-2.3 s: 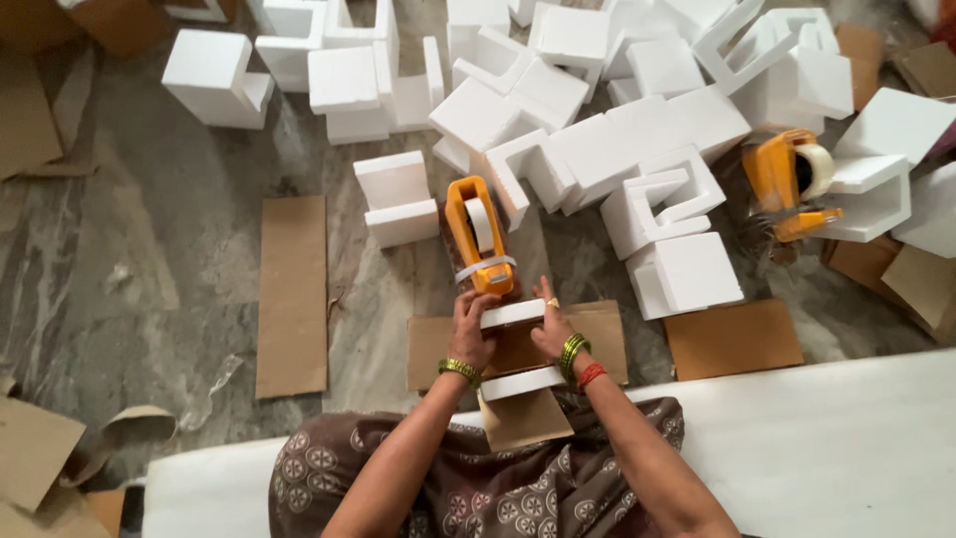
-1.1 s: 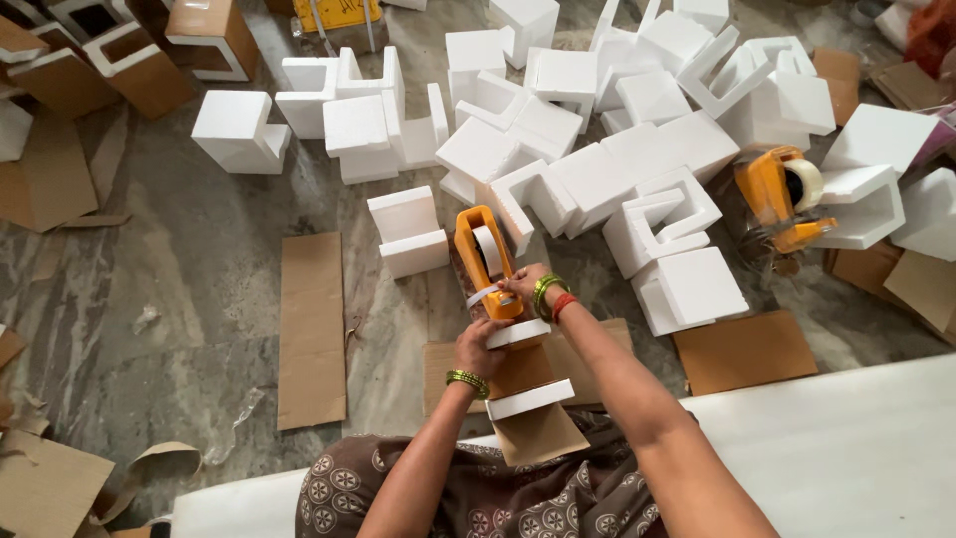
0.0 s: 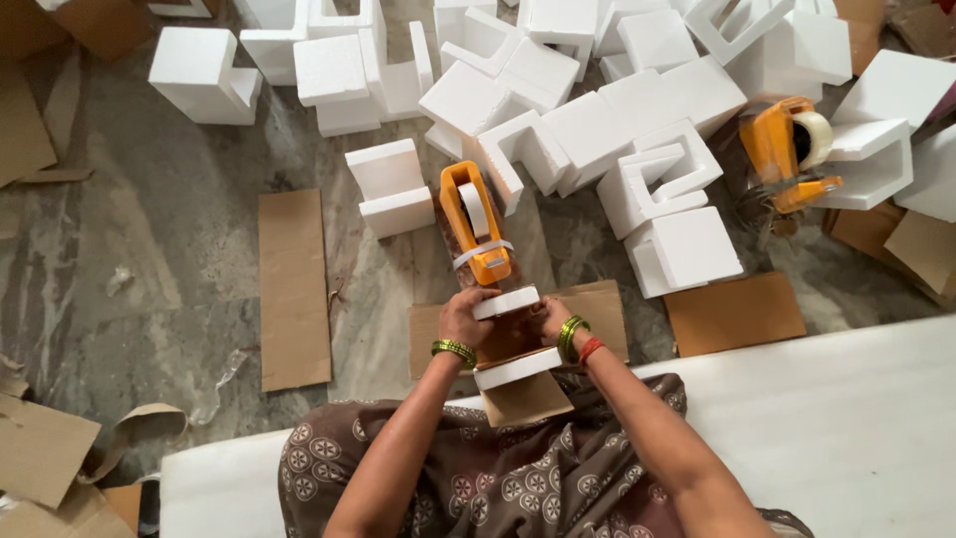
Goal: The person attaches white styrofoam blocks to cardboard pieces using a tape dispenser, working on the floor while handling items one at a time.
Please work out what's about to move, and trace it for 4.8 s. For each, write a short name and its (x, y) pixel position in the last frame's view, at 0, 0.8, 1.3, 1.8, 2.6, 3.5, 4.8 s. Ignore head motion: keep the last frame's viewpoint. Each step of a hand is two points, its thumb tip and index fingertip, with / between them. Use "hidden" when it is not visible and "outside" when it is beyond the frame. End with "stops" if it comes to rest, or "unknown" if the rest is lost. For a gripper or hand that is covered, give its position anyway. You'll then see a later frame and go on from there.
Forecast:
left hand: (487, 318)/(497, 292) (485, 326)/(495, 298) (489, 328)/(498, 301) (480, 330)/(483, 305) (493, 320)/(491, 297) (492, 322)/(491, 296) (507, 337)/(506, 301)
right hand: (519, 324)/(530, 310) (499, 273)/(504, 281) (497, 279)/(505, 286) (526, 289)/(533, 281) (503, 273)/(500, 267) (501, 240)/(511, 241) (516, 339)/(525, 320)

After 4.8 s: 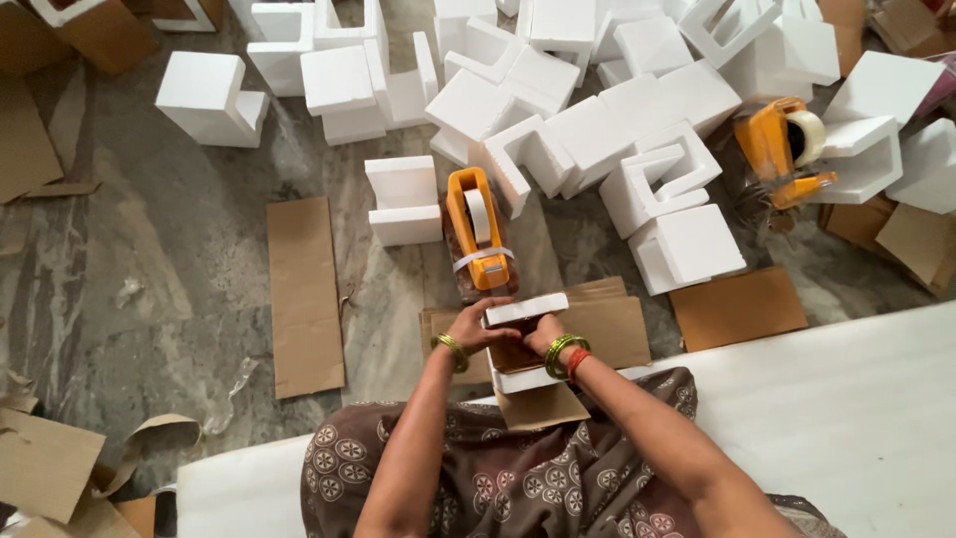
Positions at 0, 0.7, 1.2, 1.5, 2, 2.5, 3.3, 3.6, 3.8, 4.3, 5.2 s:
U-shaped styrofoam block with cardboard wrap: (527, 350) (531, 345) (537, 345) (537, 341) (548, 341) (543, 312) (518, 331) (517, 332) (508, 344) stops
left hand: (514, 336)/(512, 300) (511, 321)/(507, 304) (512, 315)/(504, 301) (501, 311)/(500, 293) (506, 314)/(487, 289) (542, 325)/(500, 293) (484, 319)/(502, 283) (484, 317)/(501, 288) (483, 321)/(498, 294) stops
right hand: (521, 337)/(529, 317) (494, 273)/(504, 277) (503, 286)/(515, 281) (504, 302)/(518, 283) (553, 312)/(539, 292) (559, 308)/(591, 306) (529, 309)/(523, 261) (530, 304)/(520, 279) (530, 310)/(519, 288) (487, 255)/(497, 259) (524, 341)/(524, 342)

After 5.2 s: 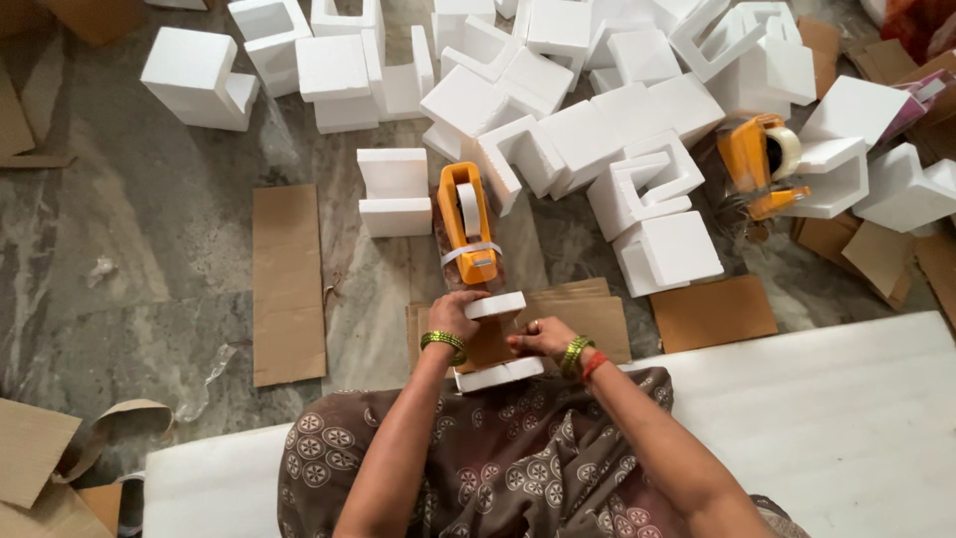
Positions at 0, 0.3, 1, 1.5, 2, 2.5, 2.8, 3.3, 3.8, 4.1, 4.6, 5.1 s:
U-shaped styrofoam block with cardboard wrap: (494, 341) (495, 342) (496, 348) (500, 348) (501, 345) (515, 335) (517, 339) (520, 330) (522, 333) (519, 338) (531, 339) (530, 345)
left hand: (473, 317)/(486, 293) (471, 320)/(486, 296) (467, 328)/(485, 301) (476, 328)/(490, 301) (467, 326)/(472, 305) (493, 313)/(492, 288) (495, 315)/(493, 292) (495, 313)/(498, 288) (502, 319)/(501, 294) (484, 317)/(488, 297) (507, 321)/(503, 304) (503, 321)/(497, 302)
right hand: (513, 339)/(512, 341) (504, 330)/(502, 320) (526, 283)/(528, 281) (485, 276)/(489, 283) (498, 294)/(508, 293) (481, 244)/(493, 249) (491, 268)/(492, 275) (500, 336)/(504, 338) (506, 330)/(508, 320) (513, 328)/(519, 323) (488, 269)/(492, 278) (493, 271)/(491, 277)

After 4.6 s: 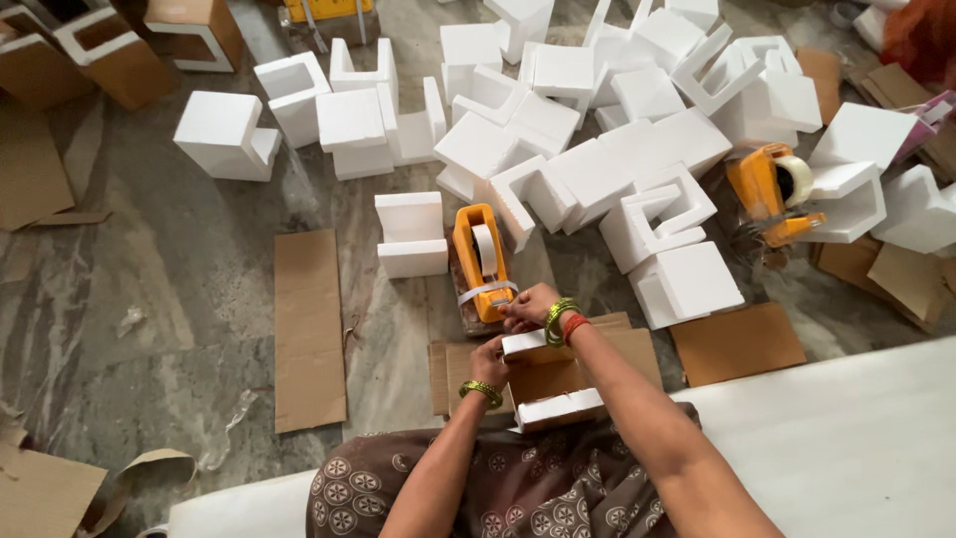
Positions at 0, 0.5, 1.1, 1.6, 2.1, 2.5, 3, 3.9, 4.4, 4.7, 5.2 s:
U-shaped styrofoam block with cardboard wrap: (550, 377) (549, 383) (550, 382) (549, 379) (557, 390) (556, 361) (539, 365) (536, 357) (536, 358) (536, 359) (538, 378)
left hand: (524, 359)/(519, 342) (520, 358)/(514, 339) (526, 360)/(516, 342) (505, 365)/(505, 333) (518, 371)/(512, 348) (525, 363)/(519, 348) (511, 349)/(510, 322) (513, 344)/(507, 323) (510, 350)/(502, 327) (510, 351)/(504, 327) (511, 360)/(506, 338)
right hand: (504, 307)/(508, 315) (509, 309)/(507, 314) (504, 311)/(512, 318) (516, 334)/(527, 323) (561, 369)/(541, 341) (586, 349)/(591, 322) (541, 301)/(542, 294) (536, 366)/(534, 368) (533, 368)/(533, 363) (534, 346)/(525, 337) (534, 333)/(533, 331)

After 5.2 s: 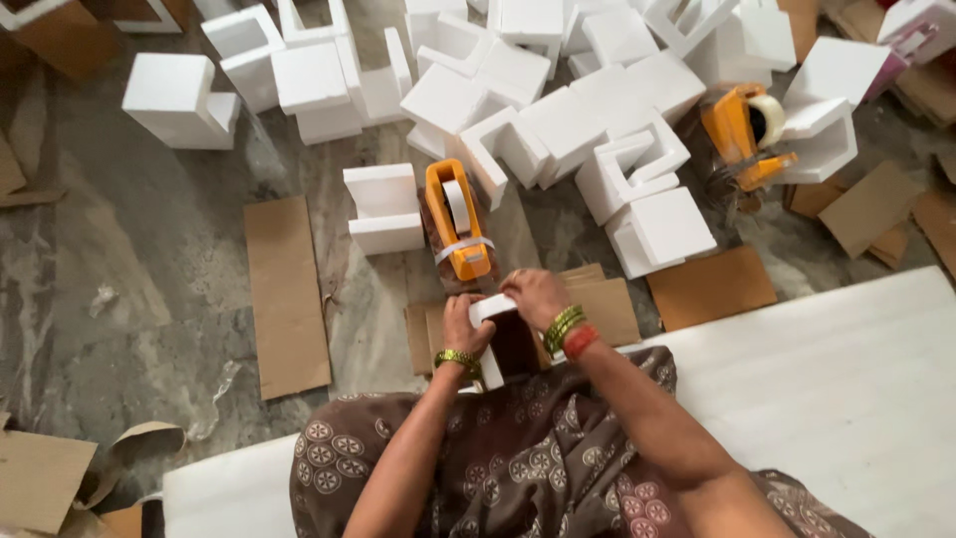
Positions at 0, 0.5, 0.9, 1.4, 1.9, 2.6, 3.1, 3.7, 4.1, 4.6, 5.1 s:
U-shaped styrofoam block with cardboard wrap: (512, 335) (510, 336) (515, 345) (522, 356) (516, 347) (521, 345) (554, 320) (598, 391) hidden hidden hidden
left hand: (485, 320)/(479, 299) (483, 324)/(472, 305) (490, 334)/(476, 313) (502, 353)/(487, 329) (490, 346)/(486, 317) (496, 343)/(482, 318) (504, 314)/(485, 305) (259, 436)/(253, 422) (312, 513)/(292, 501) (237, 505)/(204, 517) (223, 531)/(178, 536)
right hand: (506, 292)/(505, 289) (473, 268)/(481, 275) (489, 311)/(505, 294) (510, 302)/(515, 277) (525, 349)/(509, 352) (526, 384)/(522, 374) (570, 353)/(587, 276) (582, 251)/(586, 186) outside (554, 59)/(546, 4) (407, 206)/(387, 155)

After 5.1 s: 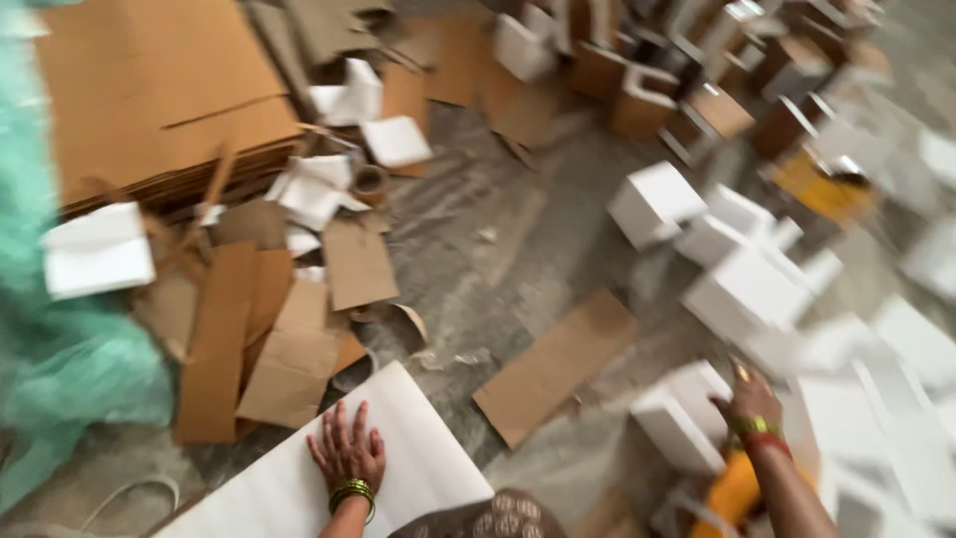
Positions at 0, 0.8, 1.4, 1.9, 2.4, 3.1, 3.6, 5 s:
white U-shaped styrofoam block: (687, 418) outside outside outside outside outside outside (686, 533)
brown cardboard strip: outside outside outside outside outside (657, 531) (665, 537) (659, 522)
left hand: (371, 428)/(357, 398) (349, 415)/(334, 389) outside outside (600, 515)/(588, 454) (583, 466)/(569, 424) (596, 485)/(581, 436) (674, 529)/(657, 468)
right hand: (704, 394)/(732, 350) outside outside outside outside outside outside outside

